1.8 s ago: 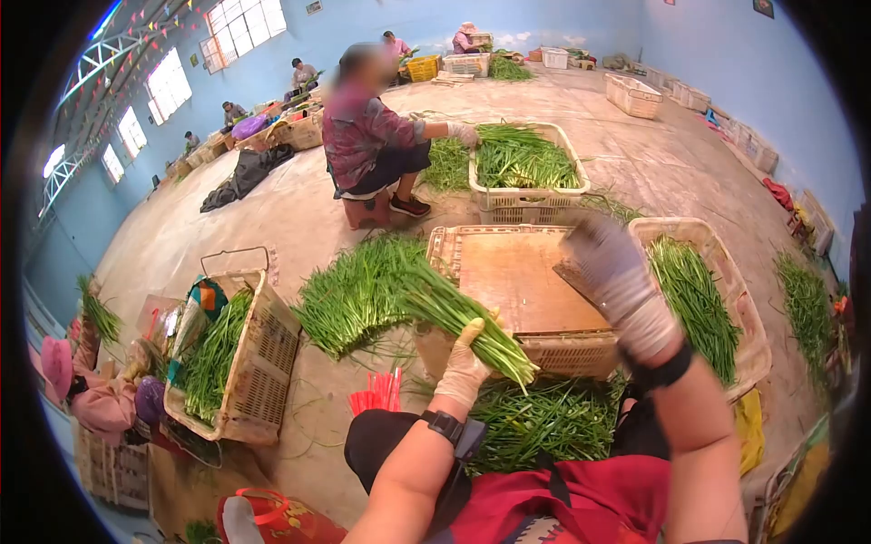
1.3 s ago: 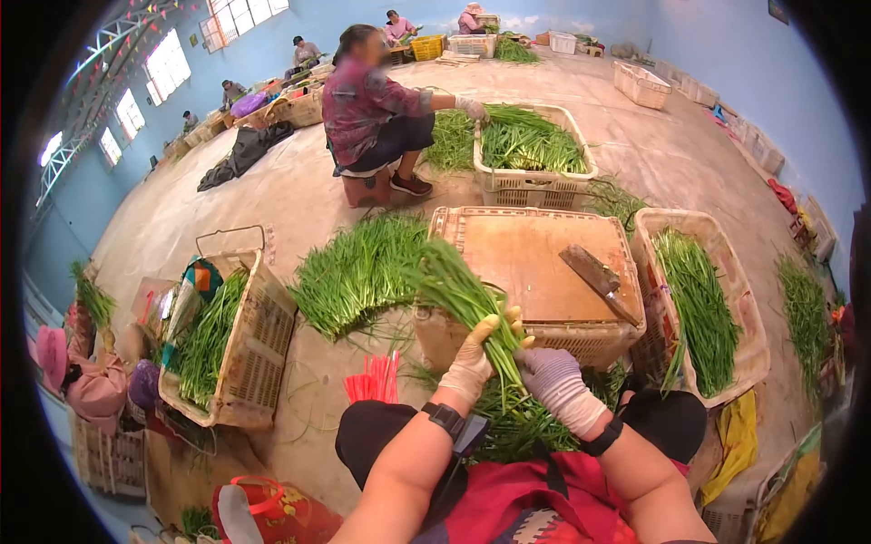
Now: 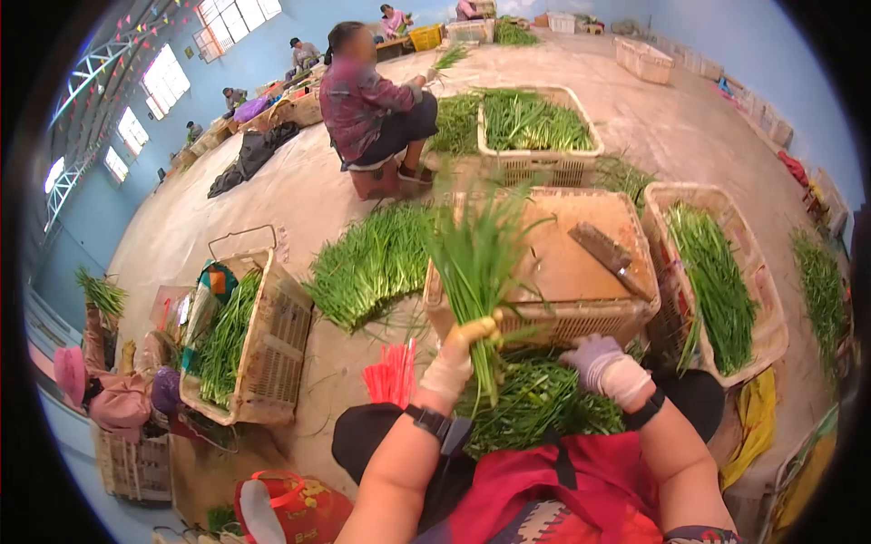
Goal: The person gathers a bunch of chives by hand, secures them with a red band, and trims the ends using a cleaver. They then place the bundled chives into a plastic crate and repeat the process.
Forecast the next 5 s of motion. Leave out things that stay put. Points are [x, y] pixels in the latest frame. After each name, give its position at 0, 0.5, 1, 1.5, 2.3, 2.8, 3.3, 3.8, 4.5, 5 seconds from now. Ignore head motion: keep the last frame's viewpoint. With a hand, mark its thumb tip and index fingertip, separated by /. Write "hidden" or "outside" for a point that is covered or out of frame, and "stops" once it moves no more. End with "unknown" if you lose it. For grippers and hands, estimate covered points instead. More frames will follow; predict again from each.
bunch of green chives: [476, 279] [428, 274] [397, 285] [429, 270] [476, 269] [511, 294] [503, 296] stops
left hand: [488, 321]/[496, 314] [439, 294]/[452, 289] [394, 290]/[402, 286] [438, 297]/[451, 297] [486, 299]/[511, 298] [513, 323]/[536, 317] [509, 328]/[539, 313] [490, 313]/[529, 311] [476, 320]/[526, 311] [506, 317]/[533, 313]
right hand: [584, 374]/[571, 361] [512, 355]/[512, 329] [581, 387]/[583, 362] [545, 373]/[549, 362] [554, 366]/[558, 336] [552, 381]/[554, 381] [537, 366]/[540, 356] [568, 388]/[572, 375] [545, 272]/[550, 241] [547, 368]/[548, 359]

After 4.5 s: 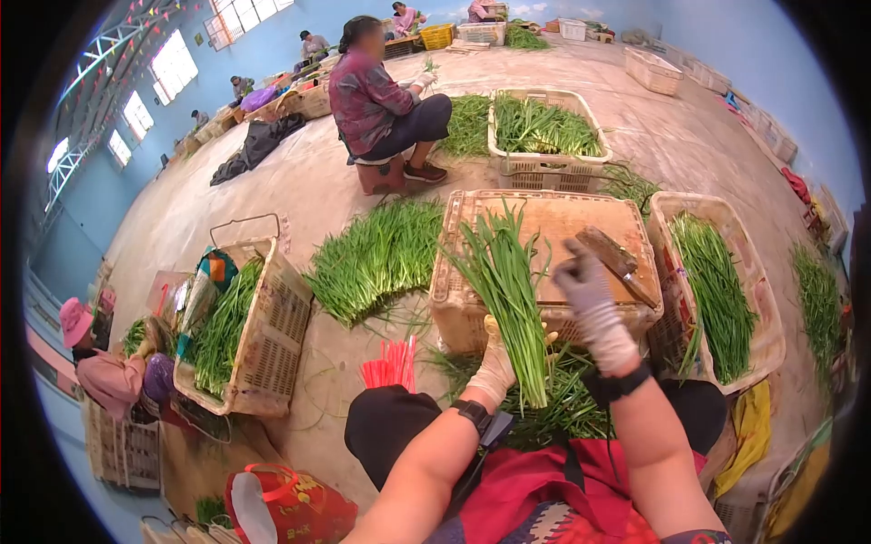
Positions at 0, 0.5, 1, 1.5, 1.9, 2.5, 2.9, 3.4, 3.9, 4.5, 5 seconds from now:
bunch of green chives: [509, 299] [514, 293] [483, 284] [498, 296] [493, 294] [489, 295] [496, 302] [498, 310] [483, 303] [476, 306] [472, 307]
left hand: [484, 318]/[535, 311] [515, 315]/[542, 313] [495, 300]/[502, 281] [502, 309]/[527, 305] [513, 309]/[533, 308] [517, 316]/[521, 304] [510, 322]/[529, 302] [501, 334]/[533, 311] [484, 337]/[514, 316] [484, 334]/[504, 311] [482, 339]/[503, 315]
right hand: [557, 272]/[563, 242] [553, 369]/[553, 359] [581, 360]/[579, 367] [585, 338]/[566, 336] [576, 333]/[571, 332] [571, 344]/[570, 321] [553, 364]/[552, 358] [557, 366]/[555, 365] [538, 336]/[542, 336] [530, 360]/[536, 343] [564, 358]/[556, 345]

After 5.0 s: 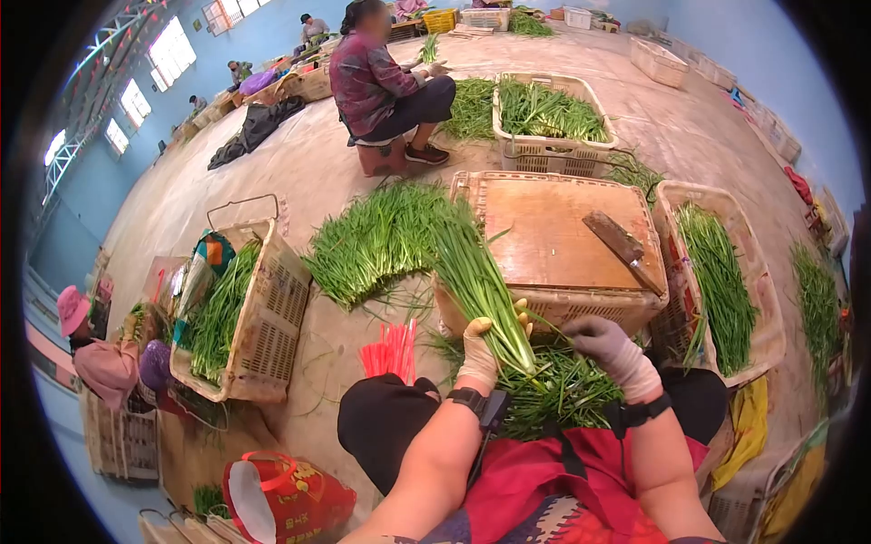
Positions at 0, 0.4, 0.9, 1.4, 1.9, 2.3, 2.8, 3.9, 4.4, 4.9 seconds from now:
bunch of green chives: [479, 288] [484, 290] [491, 289] [503, 277] [546, 324] [622, 315] [608, 227] [688, 150] [486, 106] [499, 232]
red band: hidden hidden hidden hidden hidden hidden hidden [296, 194] [544, 231] [553, 228]
left hand: [489, 322]/[510, 298] [494, 319]/[516, 297] [488, 310]/[526, 300] [549, 308]/[547, 295] [481, 292]/[489, 286] [391, 290]/[379, 267] [393, 389]/[390, 393] [313, 264]/[340, 266] [537, 259]/[546, 264] [550, 243]/[561, 261]
right hand: [573, 343]/[565, 330] [584, 376]/[591, 363] [538, 332]/[534, 324] [522, 352]/[547, 307] [631, 378]/[633, 354] [693, 355]/[695, 325] [678, 307]/[683, 291] [749, 228]/[741, 218] [561, 195]/[565, 178] [565, 240]/[560, 210]

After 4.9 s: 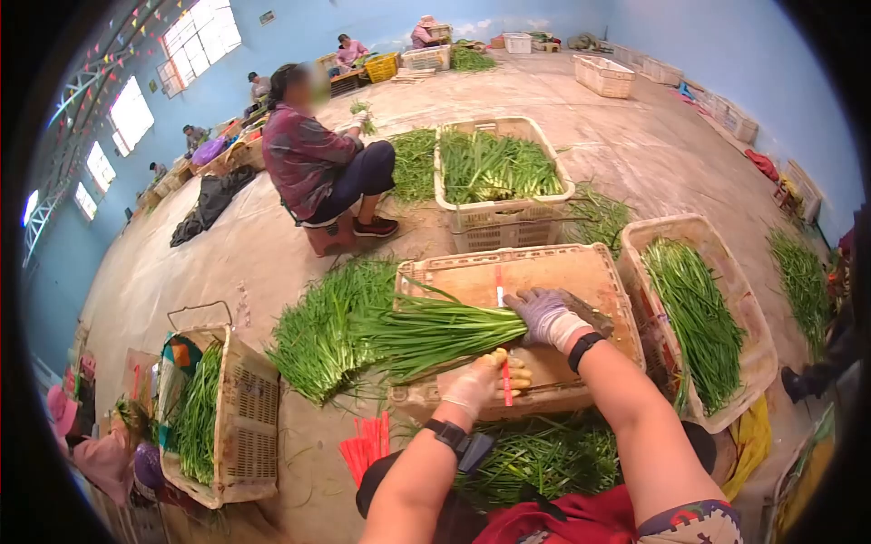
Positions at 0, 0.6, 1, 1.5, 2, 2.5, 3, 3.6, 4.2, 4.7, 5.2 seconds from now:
bunch of green chives: [452, 332] [434, 334] [448, 337] [457, 328] [463, 332] stops
red band: [504, 347] [501, 396] [553, 316] stops
left hand: [505, 348]/[520, 361] [530, 357]/[520, 315] [503, 337]/[505, 322] [523, 351]/[518, 303] [602, 379]/[596, 335] [604, 405]/[600, 360] [607, 413]/[613, 372] [599, 403]/[602, 365] [608, 403]/[612, 366] [561, 371]/[556, 331] [559, 358]/[537, 297]
right hand: [523, 338]/[513, 303] [467, 301]/[458, 295] [434, 306]/[439, 309] [547, 425]/[533, 404] [724, 399]/[733, 374] [674, 364]/[681, 346] [681, 313]/[684, 304] [674, 287]/[675, 282] [646, 286]/[666, 264] [650, 280]/[657, 277] [653, 280]/[662, 264]

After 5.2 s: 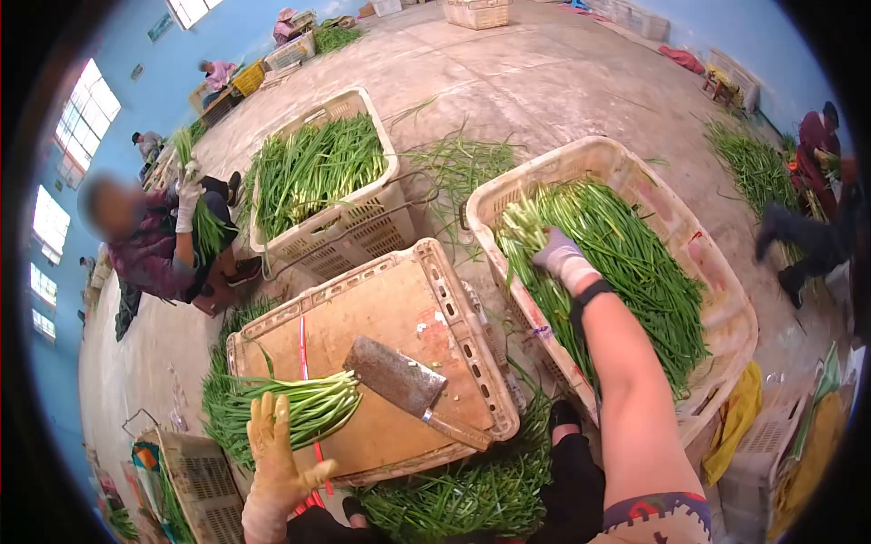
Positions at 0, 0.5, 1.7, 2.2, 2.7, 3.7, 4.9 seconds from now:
bunch of green chives: [542, 265] [587, 274] [586, 346] [585, 343] [635, 377] outside [425, 493]
left hand: [336, 468]/[280, 401] [586, 346]/[531, 289] [575, 323]/[544, 305] [576, 316]/[542, 295] [649, 365]/[617, 286] unknown
right hand: [533, 260]/[547, 228] [585, 306]/[606, 263] [541, 290]/[566, 226] [557, 270]/[550, 239] [609, 323]/[624, 256] [712, 524]/outside [404, 523]/[401, 487]

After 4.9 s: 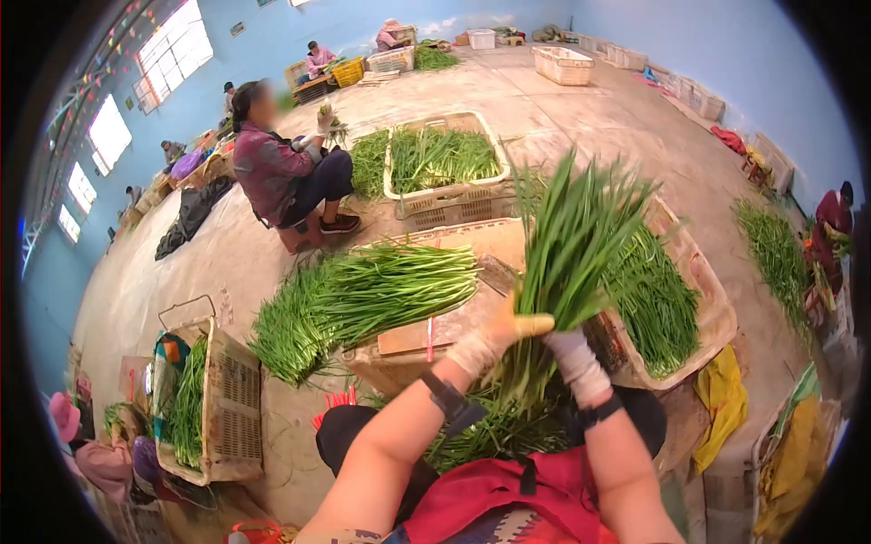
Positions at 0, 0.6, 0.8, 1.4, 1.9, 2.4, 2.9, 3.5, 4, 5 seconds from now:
bunch of green chives: [561, 272] [561, 251] [538, 214] [382, 314] [412, 358] [456, 332] [449, 338] [404, 353] [446, 357] [434, 366]
left hand: [550, 321]/[547, 287] [524, 288]/[520, 244] [522, 282]/[514, 248] [401, 318]/[416, 303] [444, 370]/[466, 377] [488, 348]/[466, 303] [477, 346]/[456, 318] [432, 355]/[420, 330] [449, 370]/[455, 336] [428, 363]/[449, 343]
right hand: [527, 323]/[531, 298] [506, 286]/[505, 266] [508, 286]/[507, 267] [449, 368]/[452, 303] [469, 348]/[467, 339] [480, 323]/[477, 313] [502, 327]/[529, 296] [528, 374]/[532, 370] [532, 278]/[520, 268] [612, 307]/[604, 306]

